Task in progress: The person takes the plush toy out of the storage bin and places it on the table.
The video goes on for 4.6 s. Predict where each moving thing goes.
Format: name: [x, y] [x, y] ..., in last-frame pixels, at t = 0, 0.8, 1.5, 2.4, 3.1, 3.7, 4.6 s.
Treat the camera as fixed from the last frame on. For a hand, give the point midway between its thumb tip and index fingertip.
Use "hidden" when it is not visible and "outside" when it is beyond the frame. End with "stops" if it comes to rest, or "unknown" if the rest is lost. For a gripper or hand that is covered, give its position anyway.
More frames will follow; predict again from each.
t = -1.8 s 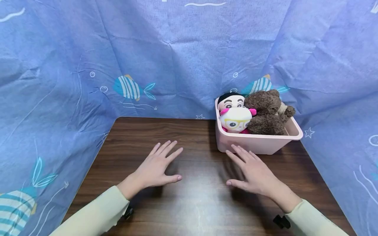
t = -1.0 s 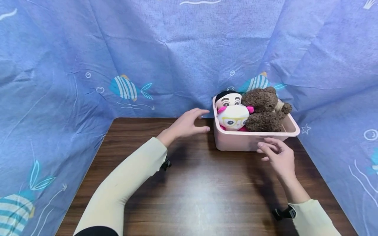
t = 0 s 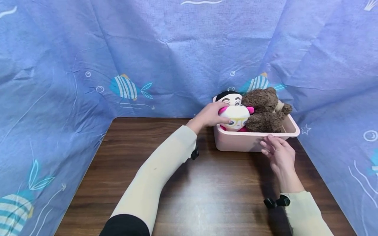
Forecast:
pink and white panda plush: [235, 120] [238, 119] [239, 106] [161, 99] [135, 113] [137, 112] [138, 110]
left hand: [231, 113] [235, 110] [232, 94] [149, 88] [122, 103] [124, 100] [131, 87]

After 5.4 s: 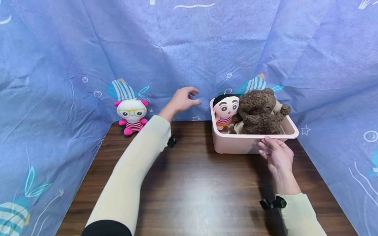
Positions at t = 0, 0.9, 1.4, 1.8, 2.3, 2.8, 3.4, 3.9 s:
black-haired boy plush doll: [225, 111] [226, 111] [226, 111] [226, 111] [227, 102] [204, 87] [177, 109] [176, 114]
left hand: [200, 96] [224, 101] [225, 100] [224, 99] [222, 89] [196, 73] [172, 97] [170, 103]

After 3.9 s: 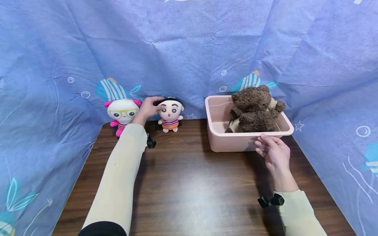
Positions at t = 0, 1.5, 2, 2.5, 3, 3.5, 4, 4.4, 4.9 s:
brown teddy bear in beige shirt: [254, 123] [254, 123] [254, 123] [254, 123] [263, 123] [264, 123] [264, 123] [264, 117] [265, 111]
left hand: [163, 102] [173, 96] [214, 103] [254, 117] [266, 119] [262, 122] [261, 117] [269, 105] [276, 94]

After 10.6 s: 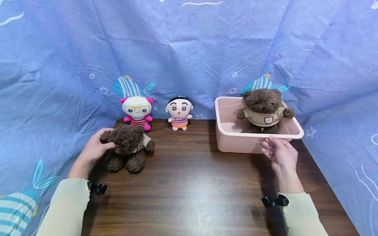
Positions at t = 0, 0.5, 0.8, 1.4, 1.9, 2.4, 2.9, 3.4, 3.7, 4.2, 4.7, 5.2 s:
brown teddy bear in beige shirt: [128, 146] [127, 143] [128, 141] [128, 140] [128, 140] [132, 137] stops
left hand: [113, 137] [112, 128] [110, 121] [109, 119] [107, 116] [140, 98] [200, 94] [239, 96] [253, 95] [264, 94] [264, 98] [267, 101]

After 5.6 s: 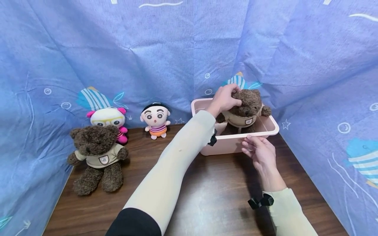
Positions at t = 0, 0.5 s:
brown teddy bear in beige shirt: [243, 114] [247, 105]
left hand: [242, 96] [247, 83]

